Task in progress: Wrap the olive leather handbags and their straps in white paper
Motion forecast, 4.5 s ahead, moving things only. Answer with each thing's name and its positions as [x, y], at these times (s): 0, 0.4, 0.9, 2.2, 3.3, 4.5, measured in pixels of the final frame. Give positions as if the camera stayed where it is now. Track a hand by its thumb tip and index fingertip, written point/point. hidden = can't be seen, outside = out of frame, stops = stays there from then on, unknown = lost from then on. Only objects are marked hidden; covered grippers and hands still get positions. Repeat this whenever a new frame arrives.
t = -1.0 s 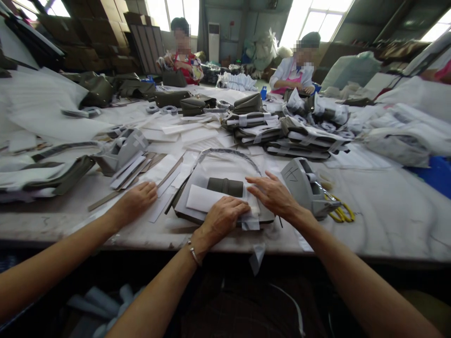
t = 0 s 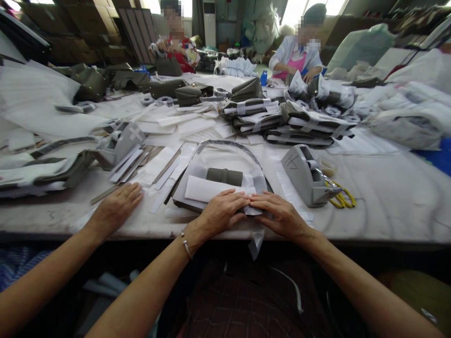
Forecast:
white paper strip: [250, 195] [253, 197] [253, 197] [254, 206] [254, 202] [252, 198]
left hand: [246, 216]/[253, 205] [245, 211]/[252, 206] [244, 210]/[253, 207] [245, 210]/[253, 205] [248, 211]/[255, 210] [248, 204]/[249, 197]
right hand: [257, 215]/[249, 205] [274, 251]/[264, 245] [265, 237]/[256, 227] [270, 225]/[256, 221] [265, 214]/[257, 217] [253, 197]/[253, 201]

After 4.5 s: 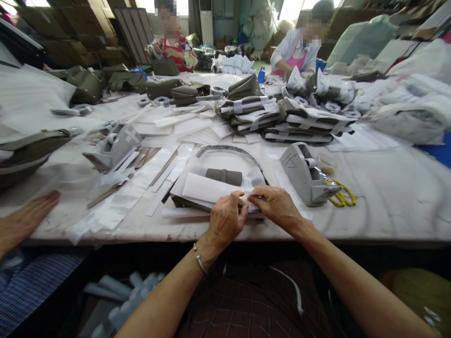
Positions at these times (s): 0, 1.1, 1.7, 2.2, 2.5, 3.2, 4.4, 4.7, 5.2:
white paper strip: [249, 198] [249, 194] [254, 191] [255, 192] [255, 191] [254, 192] [250, 191] [250, 191] [247, 192]
left hand: [245, 205]/[245, 198] [254, 222]/[255, 207] [254, 220]/[255, 206] [251, 218]/[254, 203] [251, 217]/[256, 205] [252, 217]/[255, 204] [250, 214]/[254, 203] [250, 214]/[254, 203] [247, 212]/[253, 206]
right hand: [250, 197]/[250, 201] [247, 196]/[254, 194] [329, 170]/[330, 170] [324, 177]/[324, 181] [335, 174]/[337, 176] [308, 200]/[311, 204] [244, 179]/[238, 165] [246, 175]/[243, 165] [255, 202]/[250, 203]

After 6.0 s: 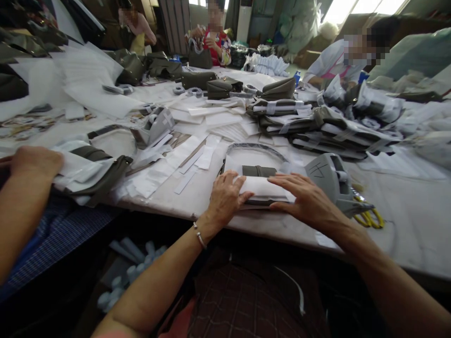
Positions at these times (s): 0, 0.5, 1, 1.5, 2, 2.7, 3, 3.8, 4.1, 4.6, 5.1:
olive leather handbag with white padding: [258, 183] [260, 184] [263, 184] [263, 183] [261, 185] [260, 186] [259, 187] [263, 185] [261, 183] [253, 181] [250, 174]
white paper strip: [290, 186] [289, 190] [290, 190] [291, 190] [290, 192] [290, 191] [289, 192] [292, 191] [292, 189] [282, 182] [266, 168]
left hand: [250, 192]/[243, 178] [241, 201]/[240, 185] [235, 196]/[236, 191] [231, 202]/[231, 206] [236, 205]/[243, 198] [232, 204]/[240, 198] [232, 205]/[238, 198] [235, 197]/[243, 191] [232, 196]/[242, 188] [218, 196]/[225, 184] [210, 193]/[213, 180]
right hand: [271, 202]/[267, 184] [246, 202]/[245, 184] [244, 203]/[247, 182] [240, 203]/[244, 181] [241, 208]/[246, 182] [249, 208]/[249, 185] [249, 205]/[248, 187] [242, 205]/[243, 183] [244, 193]/[242, 188] [299, 217]/[291, 206] [314, 217]/[310, 213]

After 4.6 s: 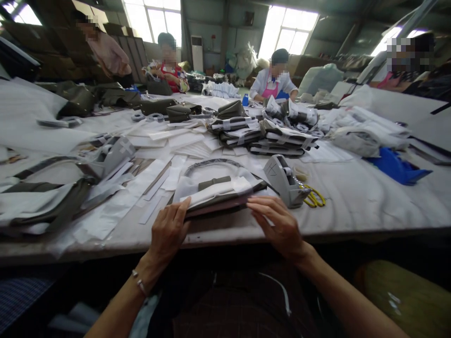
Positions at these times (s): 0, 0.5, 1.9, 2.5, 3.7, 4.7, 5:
olive leather handbag with white padding: [217, 192] [214, 186] [214, 187] [209, 182] [217, 194] stops
white paper strip: [240, 187] [227, 178] [227, 179] [220, 176] [241, 188] hidden hidden
white paper strip: hidden [270, 191] [266, 200] [234, 239] [199, 189] [202, 187] [200, 184]
left hand: [185, 215]/[190, 201] [178, 214]/[178, 200] [178, 214]/[179, 201] [178, 214]/[175, 200] [201, 222]/[207, 210] [202, 215]/[209, 204] [203, 216]/[209, 205]
right hand: [253, 214]/[246, 206] [276, 211]/[274, 208] [251, 205]/[252, 191] [200, 203]/[200, 201] [194, 190]/[198, 188] [199, 174]/[205, 172] [201, 171]/[204, 171]

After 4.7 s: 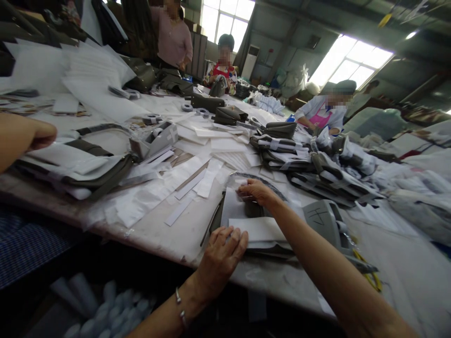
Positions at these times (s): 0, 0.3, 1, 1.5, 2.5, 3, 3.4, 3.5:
olive leather handbag with white padding: [255, 223] [259, 223] [264, 227] [270, 227] [271, 227] [270, 221] [261, 223] [252, 218]
white paper strip: hidden hidden [298, 237] [305, 239] [303, 231] [301, 227] hidden hidden
white paper strip: [235, 204] [237, 201] [237, 208] [243, 227] [242, 226] [238, 216] [244, 221] [242, 217]
left hand: [239, 246]/[248, 235] [239, 247]/[248, 236] [238, 247]/[248, 235] [235, 246]/[238, 232] [233, 242]/[244, 230] [234, 235]/[246, 223] [238, 242]/[243, 236] [239, 244]/[243, 237]
right hand: [236, 189]/[242, 188] [243, 188]/[245, 188] [236, 200]/[238, 199] [245, 250]/[241, 253] [280, 239]/[272, 234] [261, 284]/[242, 277] unknown

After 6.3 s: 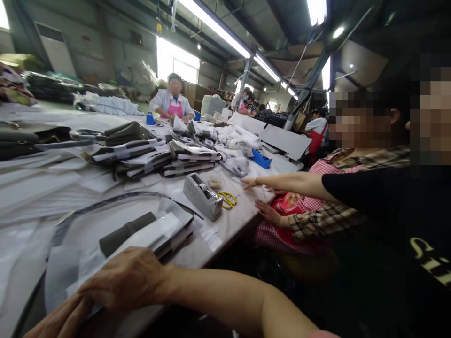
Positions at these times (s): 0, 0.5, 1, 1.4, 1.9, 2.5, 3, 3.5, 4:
olive leather handbag with white padding: [127, 246] [130, 244] [130, 244] [131, 244] [124, 257] [127, 255] [128, 253] [124, 259] [130, 254]
white paper strip: [169, 227] [170, 227] [171, 227] [171, 226] [161, 237] [163, 235] [162, 235] [159, 241] [162, 236]
white paper strip: [86, 269] [88, 266] [88, 274] [89, 275] [76, 291] [84, 337] outside [80, 309] [88, 287]
right hand: [81, 298]/[79, 286] [78, 307]/[74, 296] [87, 320]/[96, 300] [92, 321]/[98, 303] [94, 323]/[94, 317] outside outside [92, 306]/[92, 314] [100, 278]/[105, 278]

